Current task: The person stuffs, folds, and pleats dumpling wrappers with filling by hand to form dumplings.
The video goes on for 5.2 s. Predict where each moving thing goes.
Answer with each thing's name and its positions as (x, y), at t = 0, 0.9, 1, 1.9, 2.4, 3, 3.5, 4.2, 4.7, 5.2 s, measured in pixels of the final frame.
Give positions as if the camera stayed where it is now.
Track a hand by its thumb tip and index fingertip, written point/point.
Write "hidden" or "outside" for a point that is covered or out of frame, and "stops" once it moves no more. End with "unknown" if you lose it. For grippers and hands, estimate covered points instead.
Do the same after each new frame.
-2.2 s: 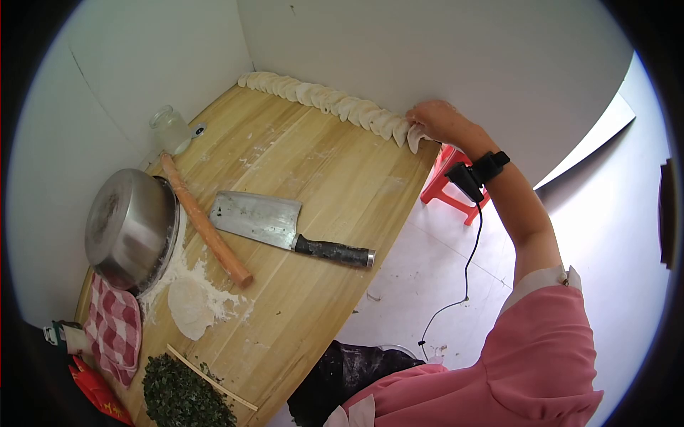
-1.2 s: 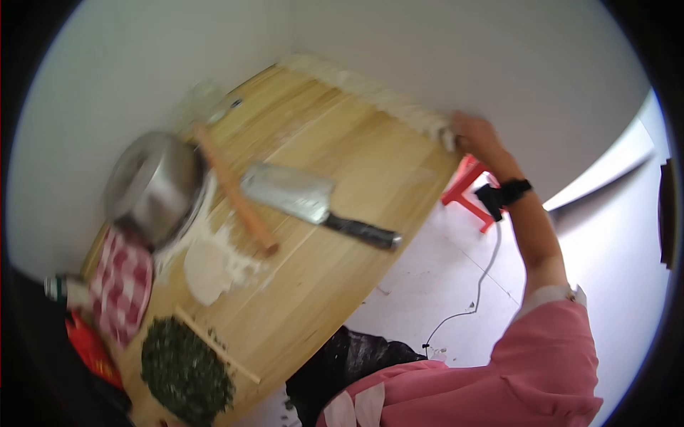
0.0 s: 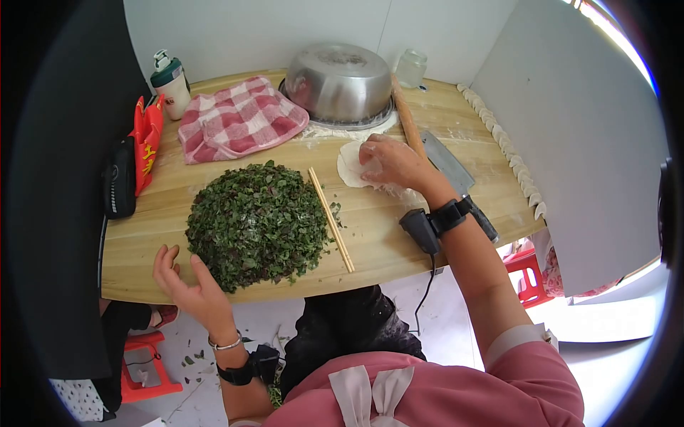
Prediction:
round dumpling wrapper: (357, 160) (357, 157) (357, 157) (351, 160) (357, 169) (359, 187) (247, 169) (250, 229) (275, 239) (300, 225)
pinch of chopped green filling: hidden hidden hidden hidden hidden hidden hidden (318, 215) (309, 188) (303, 225)
left hand: (189, 258)/(174, 248) (188, 259)/(176, 247) (188, 260)/(176, 246) (217, 256)/(200, 239) (385, 219)/(374, 184) (376, 175)/(363, 163) (270, 169)/(262, 162) (221, 229)/(240, 206) (238, 235)/(263, 211) (276, 211)/(304, 191)
right hand: (368, 174)/(370, 161) (375, 169)/(378, 162) (375, 166)/(379, 160) (368, 162)/(370, 158) (378, 141)/(372, 135) (383, 147)/(373, 148) (351, 198)/(348, 195) (322, 225)/(314, 208) (308, 198)/(302, 186) (316, 225)/(307, 209)

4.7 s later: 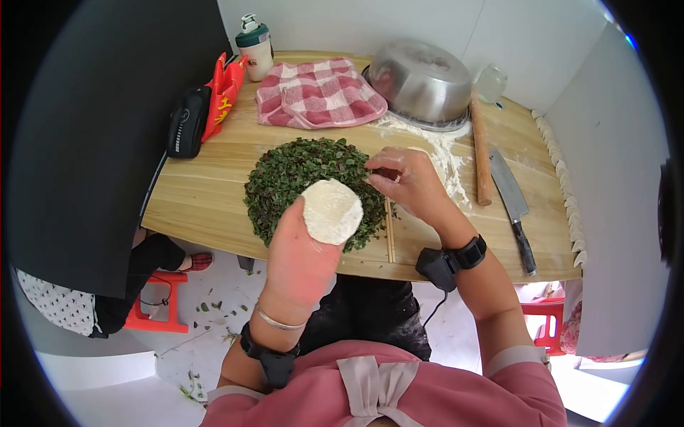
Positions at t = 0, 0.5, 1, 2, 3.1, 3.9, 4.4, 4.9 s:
round dumpling wrapper: (331, 211) (362, 203) (352, 192) (347, 199) (334, 208) (333, 213) (338, 220) (343, 220)
pinch of chopped green filling: (376, 172) (362, 205) (350, 193) hidden hidden hidden hidden hidden
left hand: (300, 198)/(329, 182) (342, 185)/(372, 173) (317, 181)/(349, 163) (354, 207)/(339, 181) (323, 205)/(319, 191) (333, 209)/(327, 197) (341, 220)/(336, 205) (343, 222)/(337, 203)
right hand: (373, 181)/(370, 169) (374, 208)/(371, 190) (377, 204)/(372, 182) (374, 195)/(382, 186) (364, 226)/(375, 213) (357, 225)/(376, 215) (362, 227)/(377, 214) (361, 230)/(373, 209)

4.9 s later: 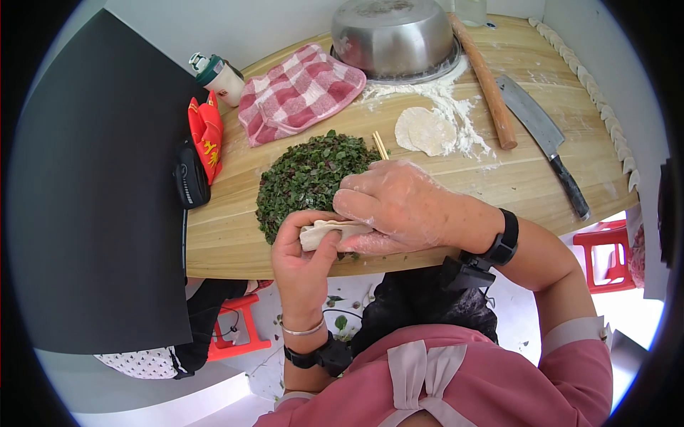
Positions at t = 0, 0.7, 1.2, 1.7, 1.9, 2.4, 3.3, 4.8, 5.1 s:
round dumpling wrapper: (330, 233) (338, 209) (342, 198) (355, 202) (356, 207) (356, 210) (362, 220) (351, 224) (354, 220)
left hand: (335, 233)/(322, 215) (325, 212)/(317, 194) (327, 221)/(319, 228) (347, 229)/(325, 244) (351, 228)/(327, 242) (348, 230)/(326, 245) (360, 233)/(333, 241) (340, 225)/(314, 246) (335, 211)/(322, 230)
right hand: (351, 239)/(356, 213) (342, 207)/(330, 198) (347, 196)/(337, 189) (349, 219)/(343, 206) (353, 227)/(342, 208) (355, 227)/(345, 211) (362, 240)/(349, 219) (350, 238)/(343, 216) (347, 235)/(348, 219)

